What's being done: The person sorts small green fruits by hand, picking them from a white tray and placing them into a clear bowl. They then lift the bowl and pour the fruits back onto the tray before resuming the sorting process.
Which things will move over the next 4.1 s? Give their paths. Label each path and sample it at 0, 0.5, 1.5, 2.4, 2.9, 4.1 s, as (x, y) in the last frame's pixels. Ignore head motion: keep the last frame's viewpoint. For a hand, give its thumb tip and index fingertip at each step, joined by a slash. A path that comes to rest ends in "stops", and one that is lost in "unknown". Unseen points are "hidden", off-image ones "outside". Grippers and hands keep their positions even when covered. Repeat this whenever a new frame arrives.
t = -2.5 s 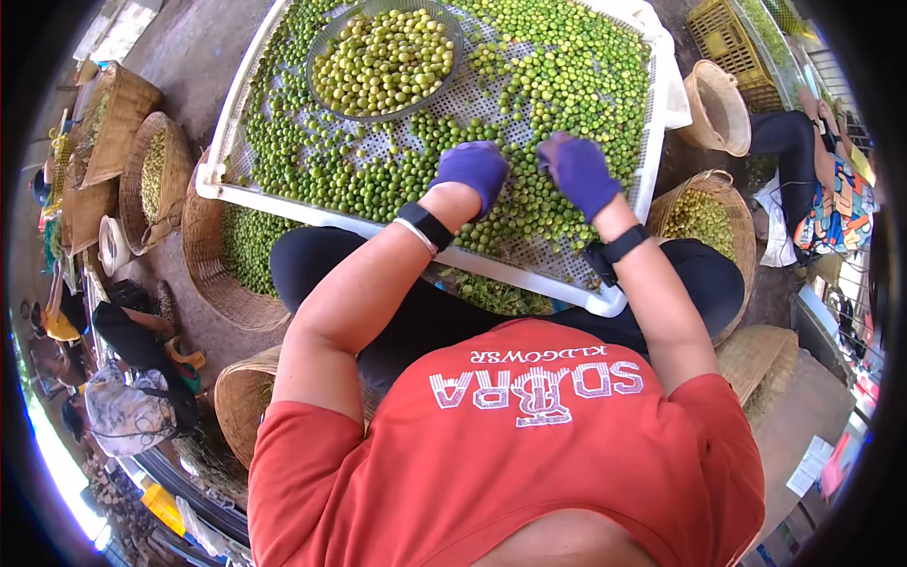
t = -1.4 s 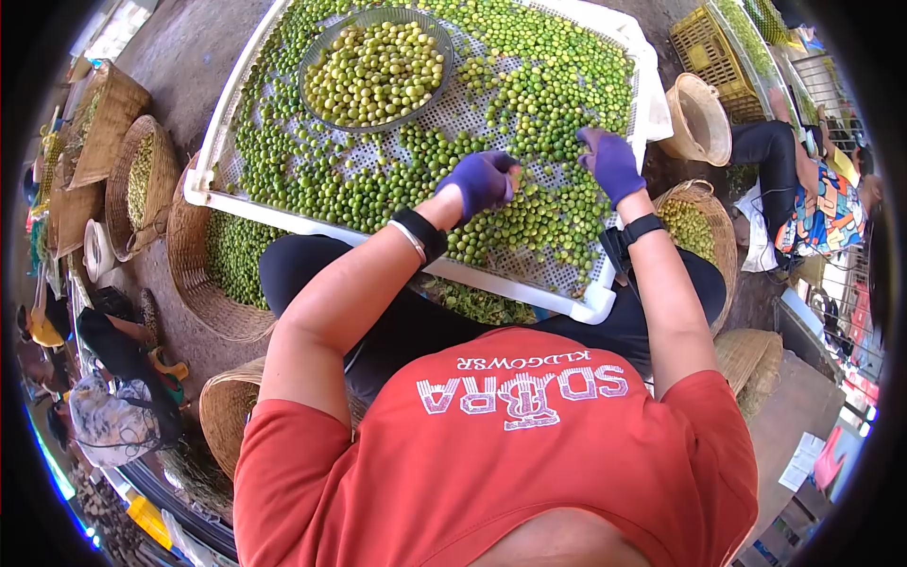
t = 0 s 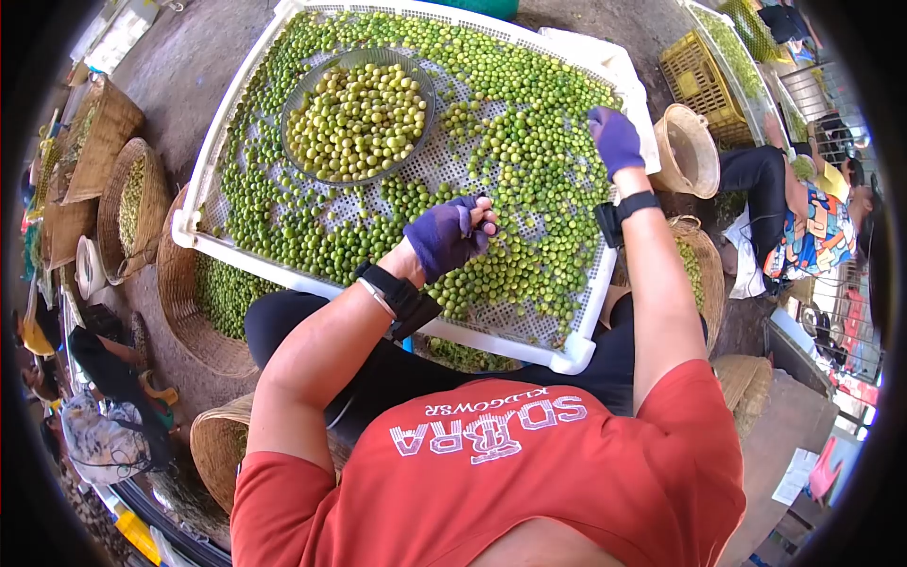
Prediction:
handful of small green fruits: (476, 224) (472, 215) hidden (461, 214) (465, 218) (486, 151)
left hand: (481, 201)/(489, 206) (475, 193)/(482, 198) (485, 209)/(485, 220) (465, 183)/(472, 195) (469, 193)/(477, 197) (489, 151)/(487, 145)
right hand: (589, 122)/(594, 117) (577, 112)/(583, 107) (528, 101)/(530, 100) (524, 105)/(534, 102) (546, 147)/(548, 139) (532, 140)/(529, 135)

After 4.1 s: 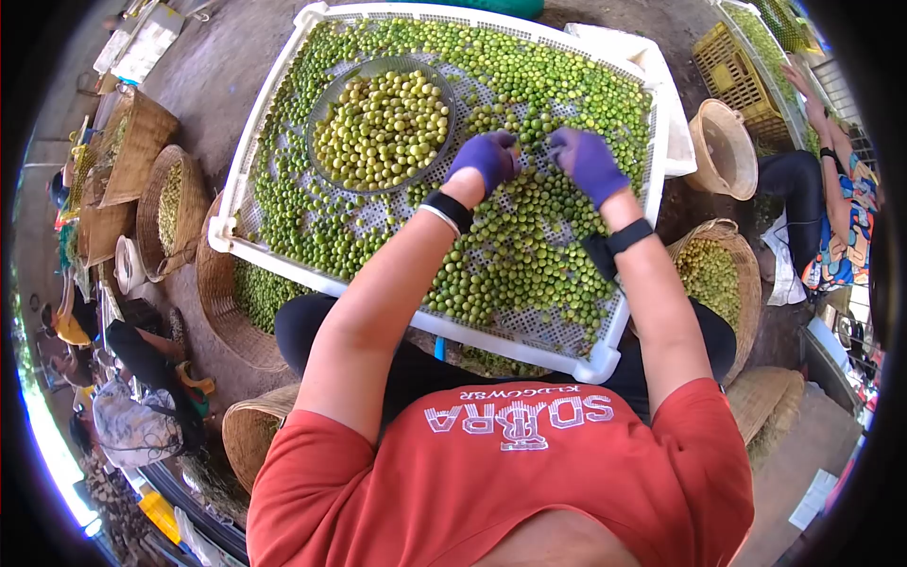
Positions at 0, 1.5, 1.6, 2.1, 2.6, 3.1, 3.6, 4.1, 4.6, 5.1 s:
handful of small green fruits: (510, 156) (497, 175) (485, 172) (391, 121) hidden hidden hidden hidden hidden hidden
left hand: (513, 156)/(511, 150) (501, 191)/(511, 184) (490, 185)/(500, 164) (400, 126)/(386, 97) (484, 135)/(489, 113) (489, 136)/(483, 136) (493, 160)/(493, 138) (513, 166)/(516, 162) (492, 167)/(496, 149) (480, 129)/(478, 125)
right hand: (556, 144)/(554, 139) (536, 111)/(540, 108) (536, 115)/(543, 110) (490, 103)/(491, 98) (517, 118)/(513, 106) (496, 132)/(493, 126) (522, 93)/(511, 84) (494, 99)/(479, 84) (486, 106)/(483, 99) (505, 132)/(496, 124)

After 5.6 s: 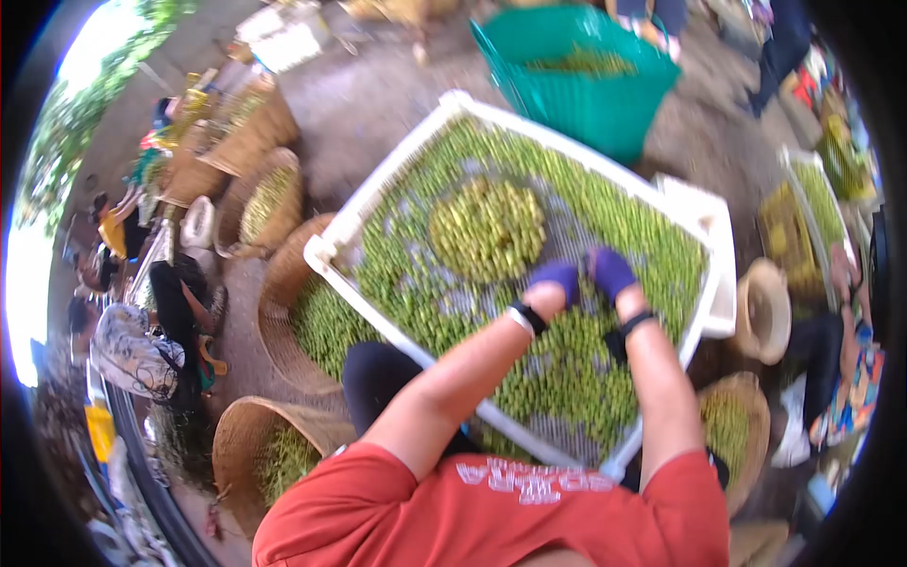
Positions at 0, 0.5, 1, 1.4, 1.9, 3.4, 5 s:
handful of small green fruits: hidden hidden hidden hidden hidden (543, 358) (539, 314)
left hand: (572, 298)/(569, 288) (551, 328)/(545, 326) (540, 302)/(540, 298) (505, 225)/(516, 226) (541, 306)/(551, 295) (551, 367)/(551, 362) (539, 291)/(549, 300)
right hand: (586, 258)/(587, 260) (575, 283)/(575, 274) (518, 304)/(515, 284) (598, 285)/(599, 275) (581, 290)/(585, 281) (594, 322)/(597, 316) (574, 305)/(570, 289)

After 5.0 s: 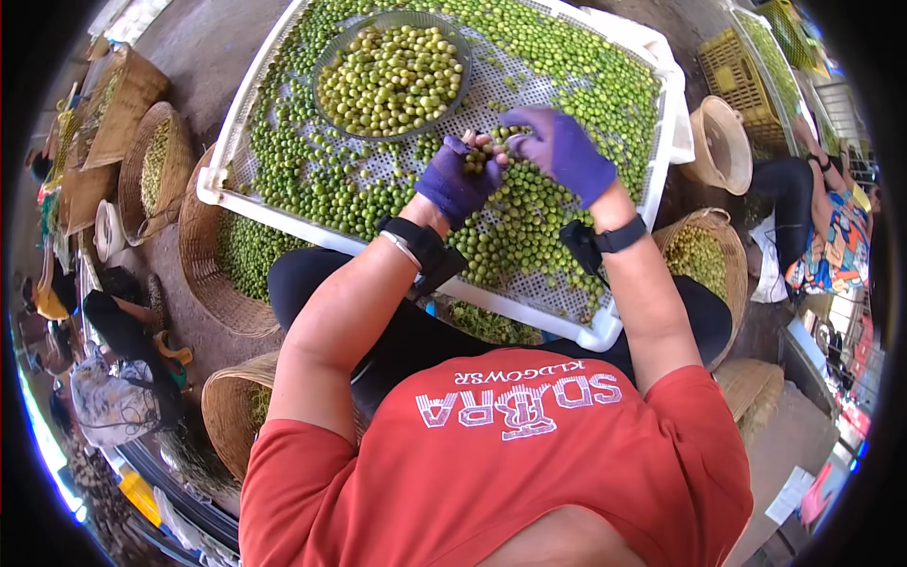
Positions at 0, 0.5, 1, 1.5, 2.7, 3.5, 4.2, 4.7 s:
handful of small green fruits: (478, 156) (484, 167) (491, 179) (492, 195) (484, 197) (406, 83) hidden hidden
left hand: (471, 129)/(486, 138) (516, 186)/(507, 186) (497, 155)/(500, 165) (496, 170)/(500, 179) (478, 160)/(490, 178) (408, 56)/(407, 55) (374, 171)/(374, 163) (405, 176)/(408, 167)
right hand: (521, 135)/(511, 117) (562, 198)/(561, 194) (543, 163)/(546, 155) (528, 166)/(529, 153) (494, 137)/(497, 123) (628, 220)/(631, 205) (560, 234)/(559, 216) (608, 202)/(610, 194)

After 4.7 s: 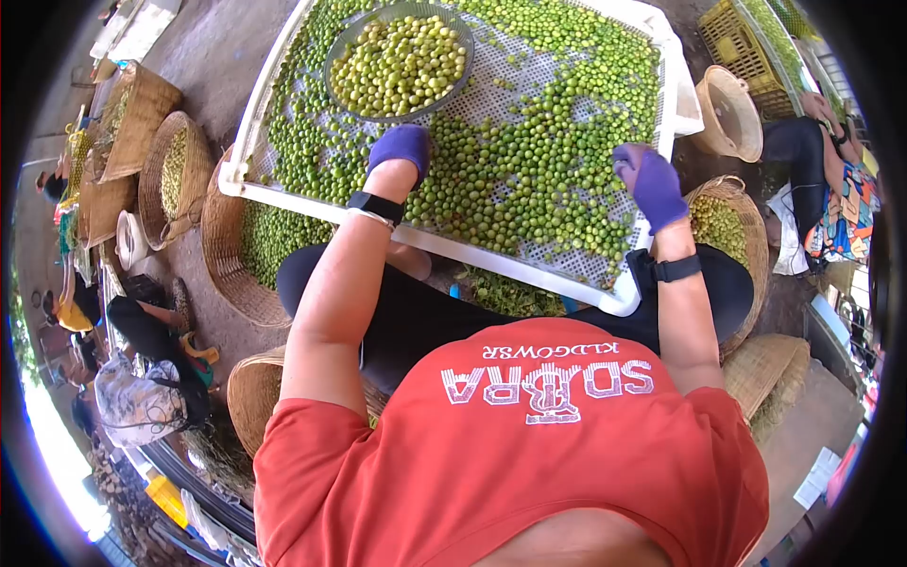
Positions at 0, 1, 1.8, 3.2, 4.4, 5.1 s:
left hand: (419, 153)/(422, 146) (535, 130)/(526, 123) (552, 121)/(547, 119) (572, 198)/(575, 191) (514, 156)/(516, 154) (490, 124)/(497, 128)
right hand: (617, 163)/(618, 156) (621, 174)/(624, 168) (586, 199)/(589, 187) (580, 194)/(574, 169) (608, 208)/(611, 173) (583, 199)/(586, 193)

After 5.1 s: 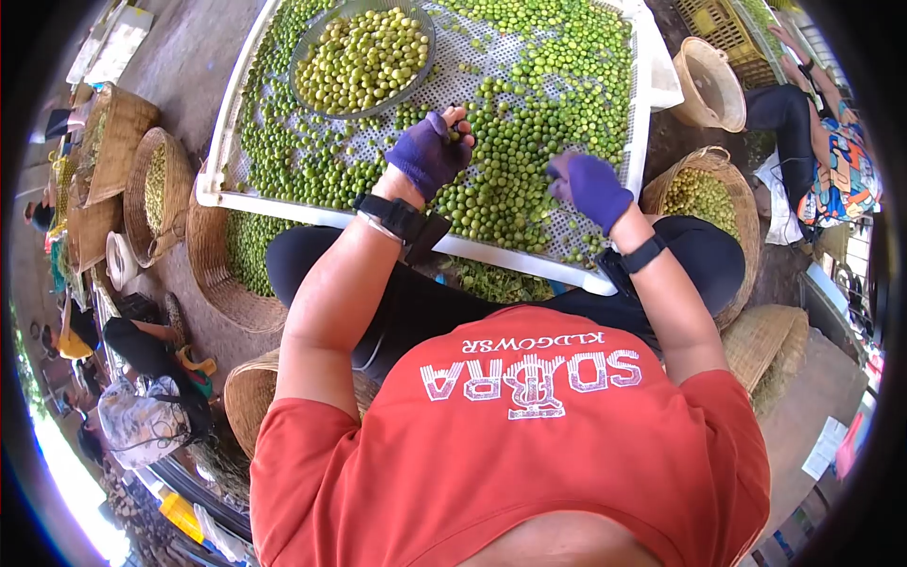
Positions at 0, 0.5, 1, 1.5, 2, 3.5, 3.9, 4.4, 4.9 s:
handful of small green fruits: (455, 135) (461, 137) (461, 137) (465, 141) (470, 140) (486, 153) (487, 160) stops
left hand: (453, 110)/(461, 113) (464, 113)/(467, 119) (464, 114)/(468, 117) (468, 115)/(467, 122) (473, 117)/(473, 123) (493, 150)/(495, 145) (495, 148)/(496, 143) (490, 138)/(494, 141) (496, 147)/(500, 150)
right hand: (557, 179)/(561, 171) (589, 141)/(594, 135) (601, 159)/(599, 143) (600, 162)/(598, 149) (594, 163)/(595, 158) (542, 156)/(540, 145) (580, 124)/(576, 122) (575, 128)/(573, 122) (571, 130)/(571, 124)

